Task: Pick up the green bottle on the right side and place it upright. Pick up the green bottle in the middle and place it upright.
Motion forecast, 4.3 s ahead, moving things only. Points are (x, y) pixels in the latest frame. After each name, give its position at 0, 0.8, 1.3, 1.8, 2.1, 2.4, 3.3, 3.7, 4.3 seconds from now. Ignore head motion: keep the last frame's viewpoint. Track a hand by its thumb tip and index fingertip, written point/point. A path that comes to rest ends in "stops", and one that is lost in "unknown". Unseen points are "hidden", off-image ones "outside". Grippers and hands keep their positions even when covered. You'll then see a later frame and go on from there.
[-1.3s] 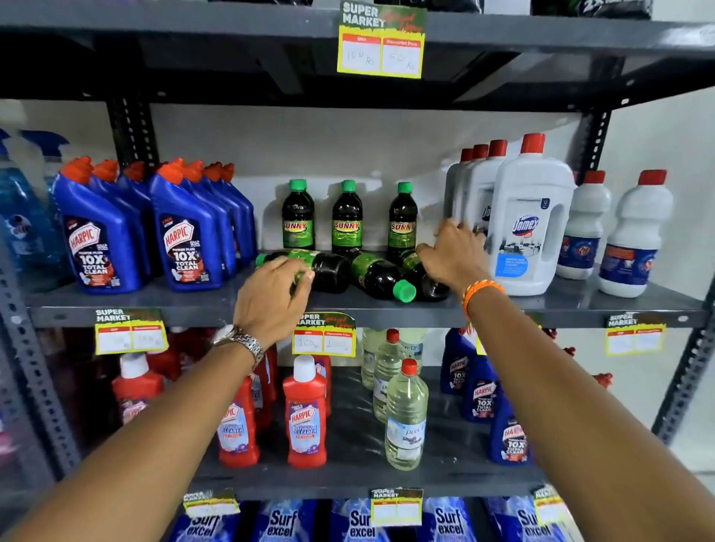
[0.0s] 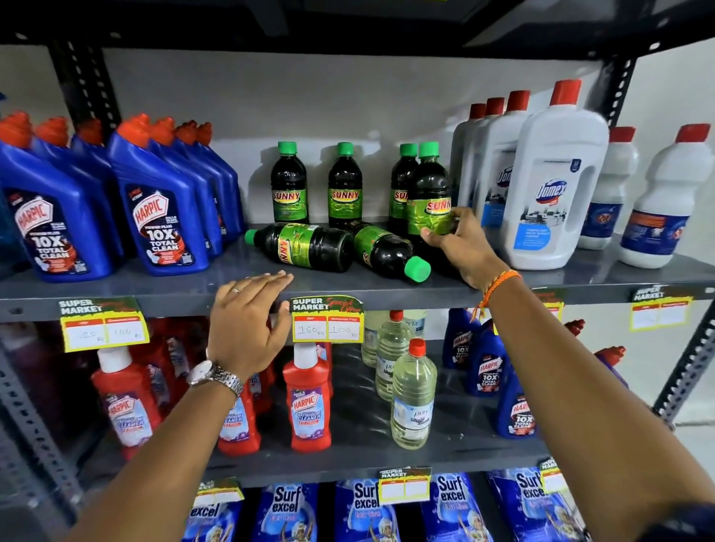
dark Sunny bottle with green cap: (384, 250) (384, 250) (382, 251) (385, 214) (370, 208) (361, 207) stops
left hand: (282, 305)/(285, 280) (282, 304)/(283, 281) (278, 307)/(280, 280) (277, 310)/(280, 281) (276, 309)/(280, 280) (275, 309)/(281, 280) (278, 308)/(280, 279) (259, 313)/(249, 280) (257, 312)/(247, 285)
right hand: (421, 236)/(441, 217) (422, 251)/(438, 225) (396, 244)/(423, 272) (396, 169)/(415, 168) (355, 156)/(376, 148) (346, 162)/(365, 153) (350, 175)/(372, 159) (295, 192)/(308, 147) (266, 252)/(289, 234)

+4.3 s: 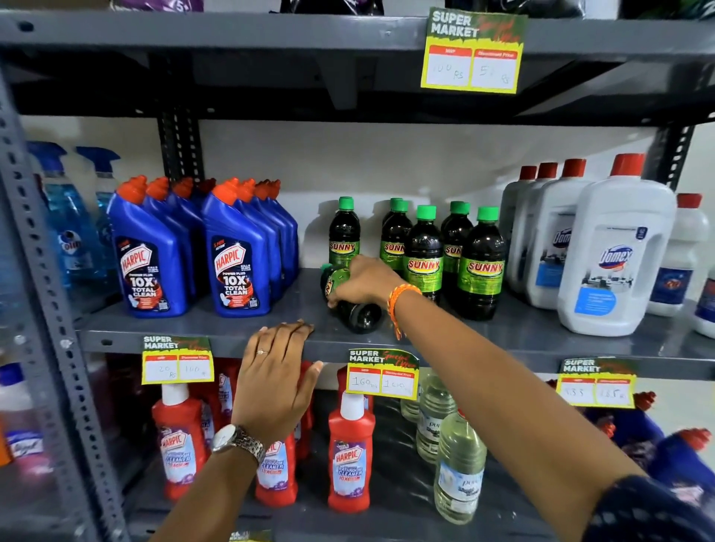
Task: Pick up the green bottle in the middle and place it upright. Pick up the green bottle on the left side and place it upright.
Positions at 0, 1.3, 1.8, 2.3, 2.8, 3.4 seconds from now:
dark Sunny bottle with green cap: (423, 260) (423, 260) (423, 260) (423, 262) (413, 267) (411, 267)
dark Sunny bottle with green cap: (350, 297) (348, 262) (350, 264) (350, 260) (340, 264) (341, 265)
left hand: (316, 359)/(307, 332) (316, 358)/(307, 330) (324, 337)/(311, 319) (356, 306)/(337, 279) (345, 312)/(329, 281) (315, 338)/(317, 329)
right hand: (326, 301)/(347, 284) (321, 299)/(344, 280) (376, 299)/(402, 282) (407, 300)/(435, 284) (397, 309)/(425, 286) (444, 305)/(507, 283)

